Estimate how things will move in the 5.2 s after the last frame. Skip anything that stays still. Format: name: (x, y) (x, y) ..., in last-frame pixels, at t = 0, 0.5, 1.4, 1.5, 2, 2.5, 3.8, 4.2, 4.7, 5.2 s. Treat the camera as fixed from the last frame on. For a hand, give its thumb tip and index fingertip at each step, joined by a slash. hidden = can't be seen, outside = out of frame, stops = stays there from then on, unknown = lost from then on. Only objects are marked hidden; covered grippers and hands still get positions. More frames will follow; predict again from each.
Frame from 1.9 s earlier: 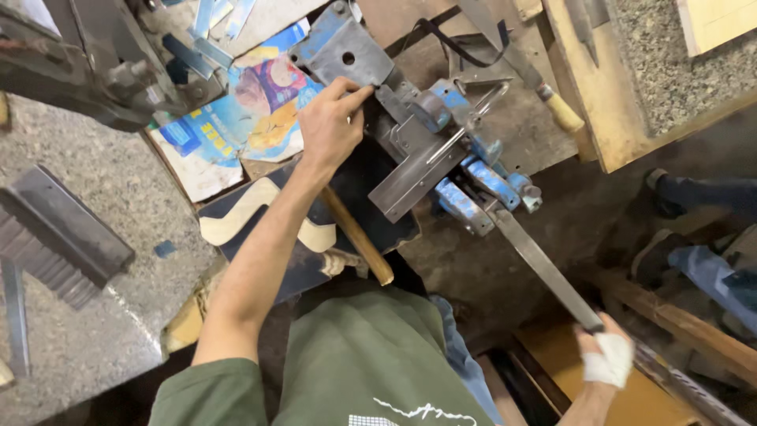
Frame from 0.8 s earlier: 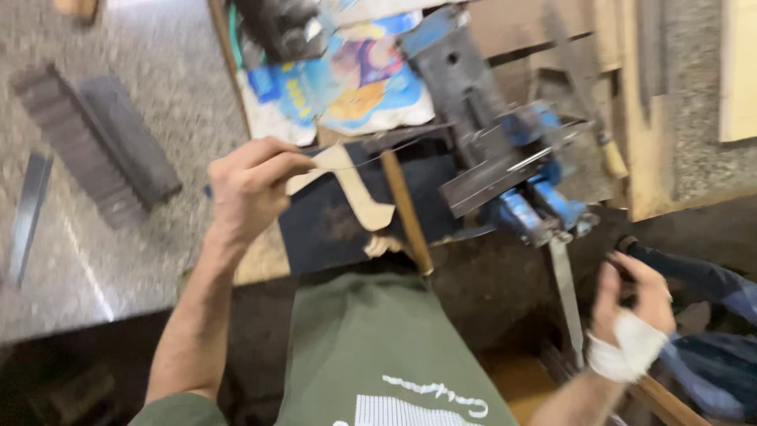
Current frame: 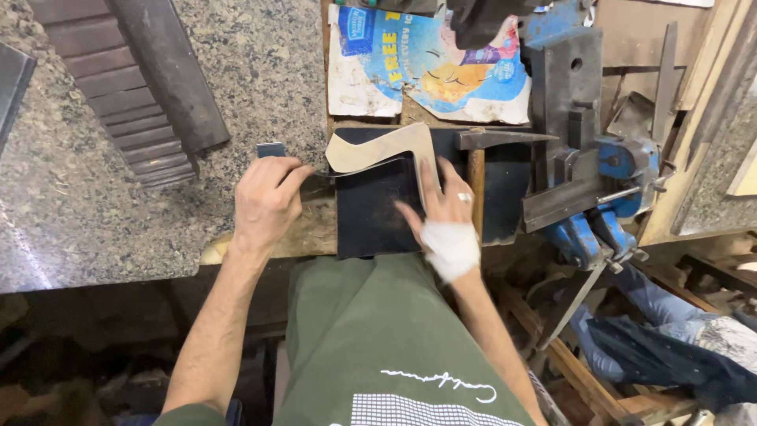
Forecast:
bent dark steel strip: (405, 155) (407, 148) (392, 166) (391, 165) (394, 163) (395, 165) (663, 79) (651, 126) (634, 118) (615, 109)
zigzag wooden template: (416, 135) (414, 129) (404, 147) (404, 145) (410, 146) (408, 148) (396, 145) stops
long steel bender lever: (570, 305) (570, 305) (570, 305) (570, 305) (570, 305) (570, 305) (539, 297) (530, 284) (533, 287) (518, 286)
left hand: (296, 179)/(308, 168) (306, 171)/(321, 157) (347, 198)/(348, 170) (346, 196)/(347, 167) (315, 201)/(330, 181) (316, 207)/(337, 192) (572, 111)/(594, 106) (566, 107)/(590, 106) (576, 117)/(600, 116) (577, 119)/(595, 119)
right hand: (402, 204)/(424, 164) (427, 221)/(449, 191) (401, 170)/(390, 133) (402, 168)/(390, 132) (408, 169)/(394, 135) (407, 171)/(394, 137) (557, 359)/(567, 362) (550, 330)/(559, 326) (545, 343)/(547, 345) (532, 340)/(538, 339)

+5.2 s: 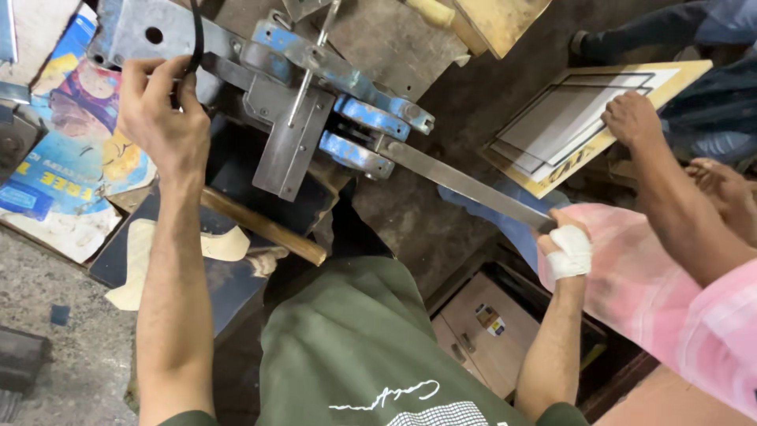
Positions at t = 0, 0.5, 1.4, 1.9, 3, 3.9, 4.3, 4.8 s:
bent dark steel strip: (196, 24) (174, 130) (143, 273) (123, 271) (141, 261) (156, 257) (144, 266) (25, 35)
zigzag wooden template: (144, 231) (144, 231) (158, 229) (174, 220) (170, 221) (191, 216) (165, 228) (182, 243)
long steel bender lever: (468, 187) (460, 187) (439, 187) (439, 187) (439, 187) (439, 187) (439, 187) (484, 175)
left hand: (185, 74)/(183, 60) (64, 328)/(63, 318) (132, 336)/(117, 327) (133, 327)/(98, 315) (158, 294)/(123, 282) (155, 325)/(153, 306) (132, 342)/(129, 321) (99, 185)/(79, 164)
right hand: (531, 228)/(542, 218) (372, 223)/(367, 208) (188, 286)/(138, 256) (216, 270)/(177, 253) (158, 252)/(127, 246) (174, 245)/(141, 242) (160, 268)/(120, 247) (482, 215)/(507, 199)

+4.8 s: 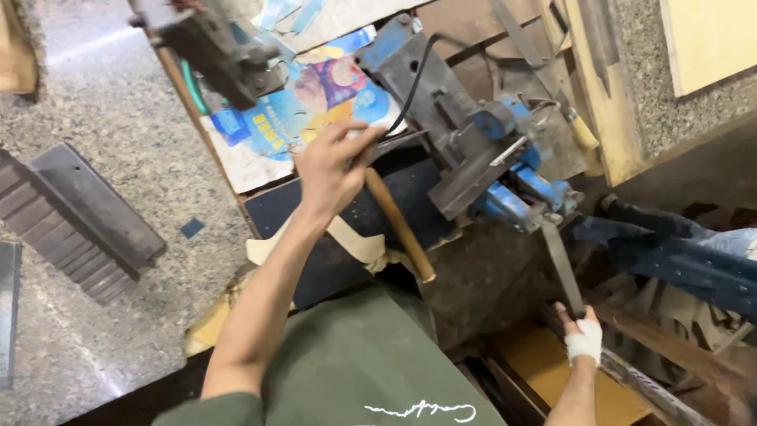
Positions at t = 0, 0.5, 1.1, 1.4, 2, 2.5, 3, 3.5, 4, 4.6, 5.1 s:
bent dark steel strip: (434, 38) (493, 33) (501, 36) (503, 51) (483, 17) (321, 227) (301, 229) (295, 216) (295, 207) (291, 209) (285, 210)
zigzag wooden template: (331, 225) (331, 225) (331, 225) (331, 225) (331, 225) (331, 225) (306, 200) (314, 193) (315, 186) (307, 190) (308, 192)
long steel bender lever: (562, 266) (562, 277) (545, 268) (555, 275) (549, 277) (550, 266) (551, 252) stops
left hand: (367, 147)/(381, 127) (418, 99)/(437, 86) (418, 102)/(445, 88) (418, 100)/(443, 87) (434, 96)/(451, 79) (244, 258)/(266, 246) (231, 288)/(239, 275) (234, 272)/(237, 263) (258, 249)/(249, 232) (265, 255)/(251, 234) (243, 261)/(240, 243)
right hand: (553, 297)/(572, 293) (615, 343)/(629, 325) (578, 313)/(591, 316) (585, 320)/(596, 317) (567, 322)/(586, 318) (529, 246)/(533, 238) (318, 272)/(304, 221) (354, 259)/(350, 228) (328, 236)/(321, 205) (296, 212)/(286, 180) (301, 213)/(291, 183)

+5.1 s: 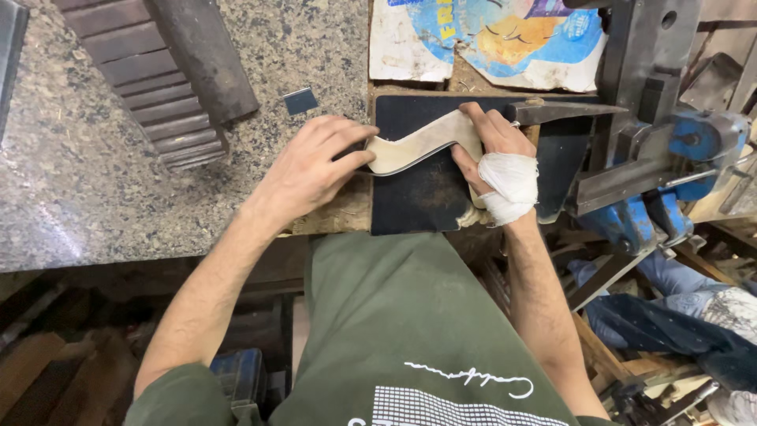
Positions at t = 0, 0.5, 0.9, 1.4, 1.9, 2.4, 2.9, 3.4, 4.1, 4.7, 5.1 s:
bent dark steel strip: (451, 143) (451, 145) (450, 146) (451, 146) (448, 146) (450, 149) (520, 163) outside outside outside outside
long steel bender lever: (604, 279) (604, 279) (604, 279) (604, 279) (604, 279) (604, 279) (587, 286) (574, 291) (568, 283) (561, 282) (591, 290)
left hand: (354, 172)/(369, 153) (333, 175)/(373, 166) (334, 174)/(374, 168) (341, 165)/(365, 152) (333, 172)/(367, 163) (330, 179)/(371, 170) (369, 212)/(418, 205) (694, 111)/(746, 109) (667, 94)/(698, 93) (667, 94)/(694, 92) (702, 130)/(751, 129)
right hand: (452, 151)/(464, 108) (453, 150)/(464, 108) (452, 150)/(462, 108) (453, 151)/(463, 109) (452, 152)/(462, 110) (453, 154)/(465, 112) (646, 262)/(705, 251) (560, 335)/(563, 335) (565, 326)/(567, 329) (554, 323)/(559, 322) (590, 325)/(603, 320)

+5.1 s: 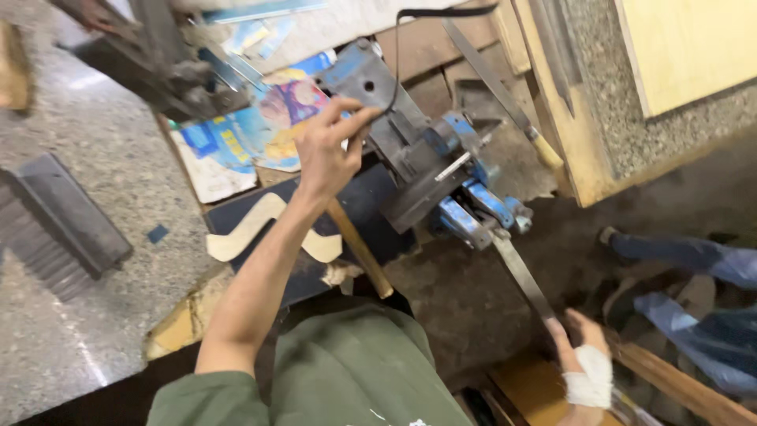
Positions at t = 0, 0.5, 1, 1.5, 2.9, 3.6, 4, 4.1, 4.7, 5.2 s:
bent dark steel strip: (401, 13) (272, 209) (255, 231) (233, 244) (280, 300) (240, 245) (384, 141) (397, 126) (393, 115) (399, 116)
zigzag wooden template: (271, 205) (271, 205) (275, 205) (286, 214) (318, 275) (309, 246) stops
long steel bender lever: (525, 282) (525, 292) (525, 292) (525, 292) (525, 292) (525, 292) (521, 294) (525, 300) (524, 302) (530, 310)
left hand: (363, 128)/(374, 111) (185, 283)/(206, 273) (189, 268)/(193, 261) (192, 265)/(175, 248) (256, 280)/(259, 256) (259, 239)/(247, 216) (361, 160)/(370, 145) (378, 137)/(390, 124) (369, 124)/(386, 115) (373, 122)/(388, 114)
right hand: (548, 320)/(567, 309) (316, 257)/(305, 220) (286, 260)/(280, 235) (282, 240)/(272, 199) (300, 288)/(300, 264) (343, 270)/(355, 238) (521, 329)/(539, 335) (545, 349)/(561, 347) (557, 349)/(575, 342) (559, 358)/(574, 354)

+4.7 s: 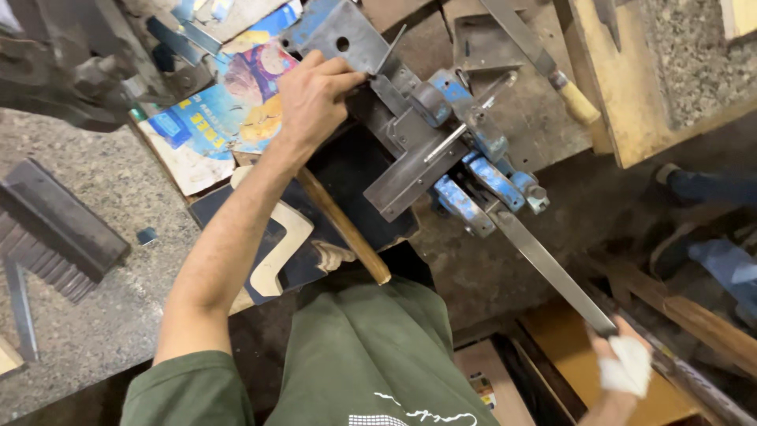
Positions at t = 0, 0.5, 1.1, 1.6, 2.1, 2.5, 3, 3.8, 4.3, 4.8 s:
bent dark steel strip: (371, 75) (380, 75) (289, 50) (317, 76) (168, 255) (185, 276) (227, 267) (255, 307) (249, 319) (266, 294)
zigzag wooden template: (300, 228) (300, 228) (300, 228) (300, 228) (311, 227) (316, 208) (289, 223) (322, 255) (325, 264) (318, 251)
long steel bender lever: (554, 272) (559, 281) (557, 270) (541, 275) (535, 287) stops
left hand: (344, 90)/(362, 76) (349, 86)/(365, 74) (336, 92)/(362, 80) (284, 92)/(312, 77) (120, 255)/(102, 224) (131, 268)/(133, 237) (178, 261)/(180, 235) (220, 284)/(210, 248) (221, 297)/(204, 251) (220, 277)/(205, 239)
right hand: (588, 326)/(612, 317) (590, 335)/(609, 330) (576, 321)/(591, 320) (551, 316)/(577, 304) (272, 250)/(291, 214) (271, 218)/(272, 192) (249, 239)/(251, 218) (273, 284)/(271, 251) (282, 294)/(270, 262) (266, 272)/(271, 245)

